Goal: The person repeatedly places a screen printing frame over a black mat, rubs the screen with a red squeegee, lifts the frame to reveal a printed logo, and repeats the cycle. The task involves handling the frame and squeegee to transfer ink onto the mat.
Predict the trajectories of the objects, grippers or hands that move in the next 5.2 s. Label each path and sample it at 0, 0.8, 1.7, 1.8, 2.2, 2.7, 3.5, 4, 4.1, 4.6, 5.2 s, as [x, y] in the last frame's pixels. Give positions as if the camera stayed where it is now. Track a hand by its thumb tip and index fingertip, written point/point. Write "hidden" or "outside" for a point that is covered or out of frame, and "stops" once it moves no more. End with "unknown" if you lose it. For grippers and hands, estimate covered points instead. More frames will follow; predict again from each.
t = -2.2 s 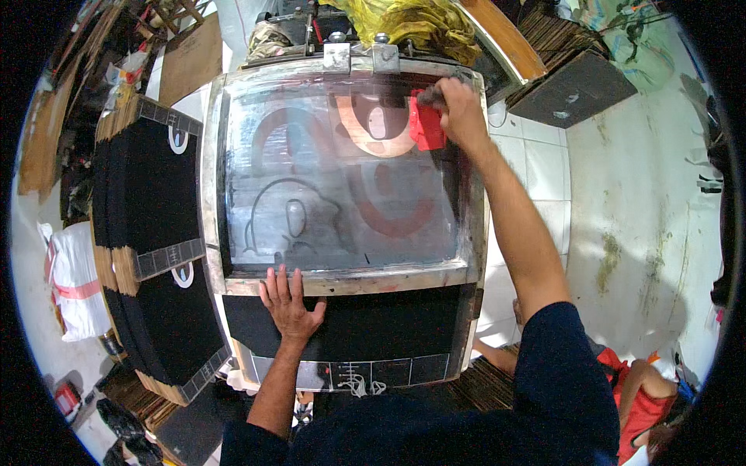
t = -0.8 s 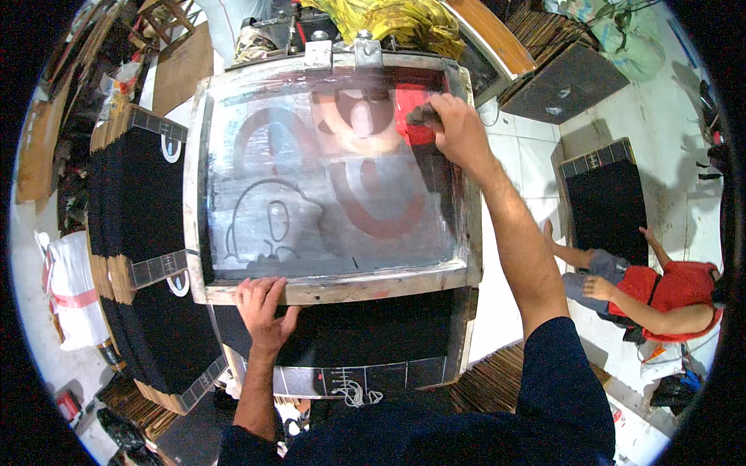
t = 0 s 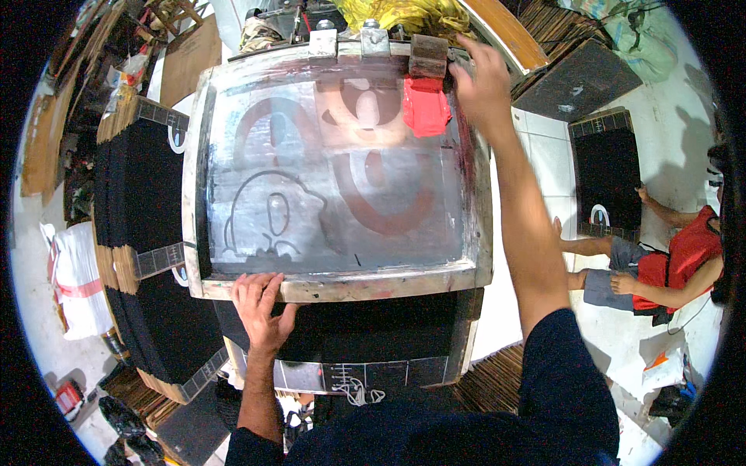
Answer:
wooden screen printing frame: [336, 172] [449, 101] outside outside outside outside outside [236, 36] [230, 37] [232, 9] [237, 62]
board with black printed fabric: hidden hidden hidden hidden hidden [230, 266] [162, 344] [331, 268] [346, 265] [345, 256] [347, 251]
left hand: [293, 300]/[281, 275] [316, 260]/[285, 231] [255, 319]/[259, 323] [265, 327]/[271, 331] [271, 331]/[270, 327] [234, 345]/[236, 349] [156, 451]/[164, 448] [245, 336]/[243, 350] [254, 330]/[246, 341] [249, 326]/[235, 333] [248, 318]/[226, 321]

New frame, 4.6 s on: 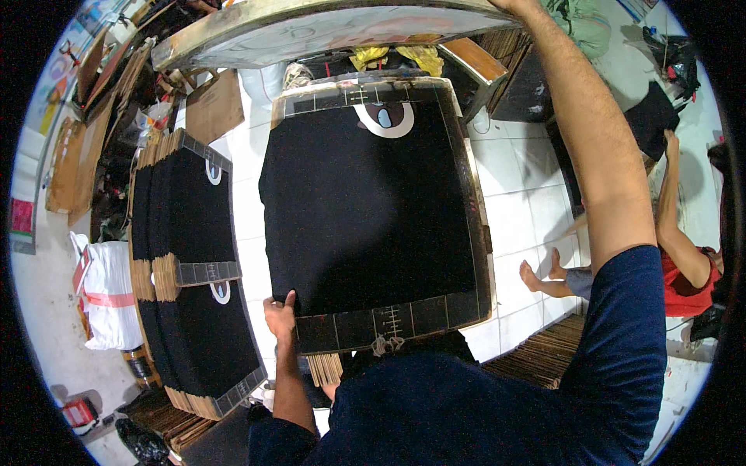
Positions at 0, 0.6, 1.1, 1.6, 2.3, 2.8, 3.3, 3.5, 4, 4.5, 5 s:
wooden screen printing frame: [338, 29] [344, 48] [362, 159] [365, 162] [364, 164] [366, 162] [365, 162] [365, 160] [366, 159] [366, 155] [351, 96]
small squeegee: hidden hidden [414, 78] [410, 81] [408, 78] [413, 85] [409, 73] [412, 75] [410, 67] [396, 54] [396, 54]
board with black printed fabric: [375, 213] [376, 210] [385, 265] stops
left hand: [293, 293]/[279, 306] [292, 287]/[269, 296] [300, 226]/[322, 233] [348, 255]/[328, 229] [344, 259]/[327, 233] [335, 256]/[329, 234] [339, 253]/[329, 233] [340, 248]/[331, 229] [336, 248]/[330, 228] [338, 244]/[331, 223] [243, 208]/[207, 200]
right hand: outside outside/[472, 7] [436, 170]/[443, 148] [418, 91]/[413, 79] [423, 100]/[415, 91] [428, 119]/[421, 109] [422, 105]/[418, 97] [428, 126]/[426, 118] [422, 111]/[416, 98] [433, 130]/[435, 116] [441, 42]/[452, 30]

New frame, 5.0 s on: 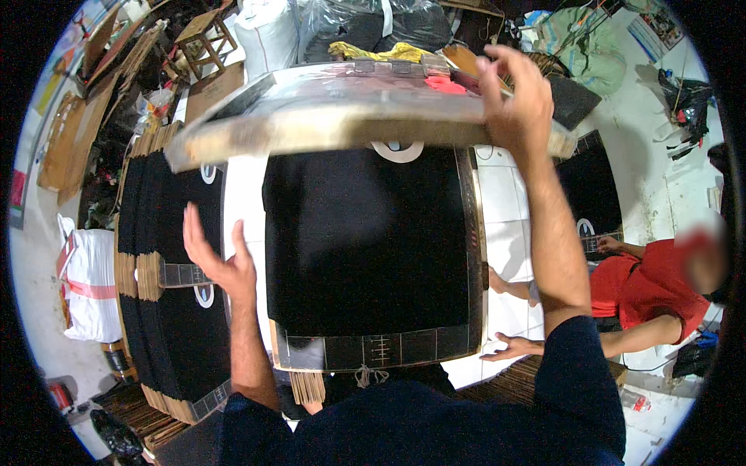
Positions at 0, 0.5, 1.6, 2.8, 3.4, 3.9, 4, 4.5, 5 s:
wooden screen printing frame: [367, 114] [388, 23] [357, 25] [357, 30] [347, 25] [368, 164] [367, 174] [368, 179] [366, 181]
small squeegee: [435, 65] [435, 65] [435, 65] [435, 65] [435, 65] [435, 65] [435, 65] [429, 97] [427, 103]
board with black printed fabric: hidden [296, 303] [151, 308] [370, 234] [368, 228] [380, 287] stops
left hand: [235, 225]/[195, 213] [298, 365]/[297, 365] [84, 397]/[88, 399] [288, 315]/[273, 320] [290, 306]/[268, 308] [279, 228]/[300, 221] [291, 242]/[311, 241] [356, 274]/[332, 246] [351, 275]/[333, 251]
right hand: [477, 65]/[490, 53] outside outside outside outside [439, 196]/[441, 184] [430, 201]/[434, 182] [430, 113]/[426, 99] [438, 138]/[432, 126]

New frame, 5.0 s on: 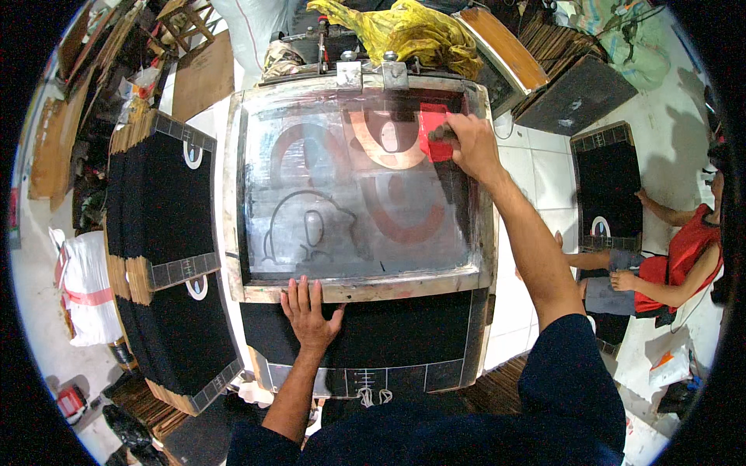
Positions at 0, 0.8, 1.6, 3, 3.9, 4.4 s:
wooden screen printing frame: [359, 189] [360, 190] [359, 191] [307, 121] outside outside
left hand: [339, 303]/[316, 280] [327, 300]/[318, 280] [326, 305]/[317, 287] [205, 285]/[177, 284] [298, 368]/[300, 366] [279, 365]/[280, 362]
right hand: [455, 136]/[448, 120] [458, 143]/[450, 129] [454, 139]/[449, 127] [534, 70]/[553, 36] unknown

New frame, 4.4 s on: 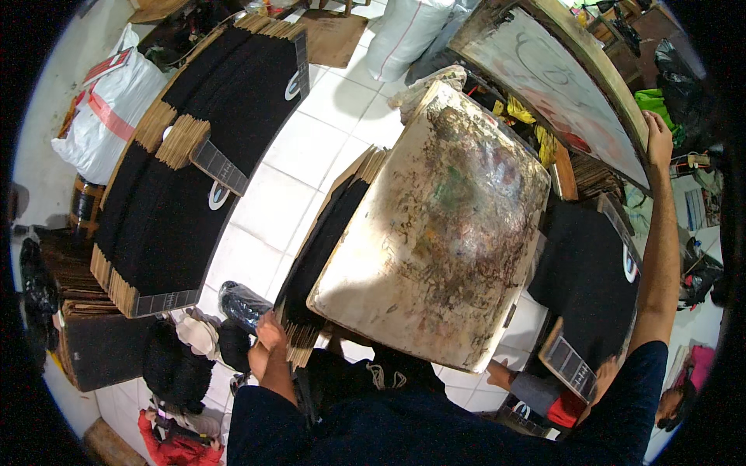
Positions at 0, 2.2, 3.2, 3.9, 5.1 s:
wooden screen printing frame: [559, 87] [553, 98] [521, 89] [486, 159] [436, 178]
small squeegee: hidden hidden hidden [553, 131] [501, 166]
board with black printed fabric: [317, 250] [405, 235] [406, 220] [428, 264] [428, 264]
left hand: [271, 312]/[271, 310] [305, 259]/[305, 261] [305, 253]/[278, 247] [367, 143]/[371, 142] [376, 244]/[376, 211]
right hand: [645, 111]/[644, 111] [619, 85]/[617, 74] [610, 44]/[610, 54] [512, 202]/[523, 189] [504, 169]/[508, 160]

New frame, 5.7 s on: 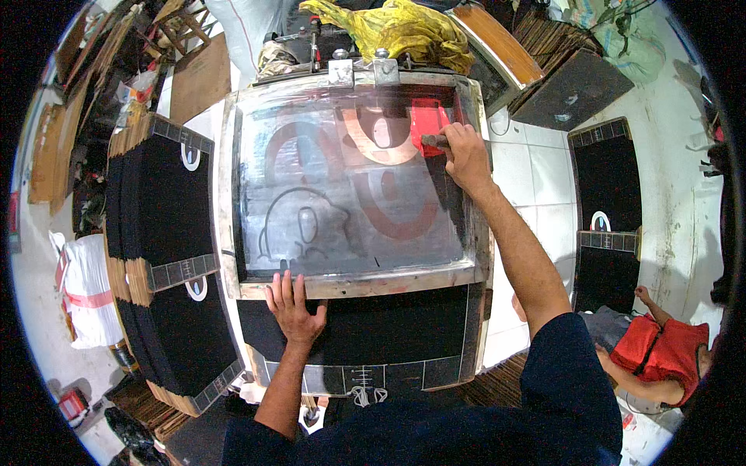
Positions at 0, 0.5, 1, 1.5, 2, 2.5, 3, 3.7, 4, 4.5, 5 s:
wooden screen printing frame: [356, 186] [355, 185] [355, 184] [351, 188] [347, 191] [350, 91] [380, 5] outside outside outside [304, 35]
small squeegee: [434, 142] [433, 96] [434, 138] [438, 111] [433, 89] hidden hidden hidden hidden hidden hidden
board with black printed fabric: hidden hidden hidden hidden hidden hidden [272, 307] [250, 311] [179, 366] [148, 329] [319, 264]
left hand: [320, 298]/[299, 275] [317, 298]/[301, 278] [314, 297]/[301, 277] [310, 302]/[300, 282] [314, 303]/[300, 283] [273, 300]/[202, 279] [299, 352]/[302, 351] [264, 354]/[263, 352] [168, 382]/[170, 383] [133, 434]/[137, 430] [239, 346]/[245, 348]
right hand: [451, 147]/[445, 132] [445, 103]/[440, 90] [451, 142]/[447, 127] [442, 116]/[438, 92] [441, 177]/[449, 149] [579, 94]/[575, 69] [564, 221]/[555, 206] [543, 144]/[537, 123] unknown

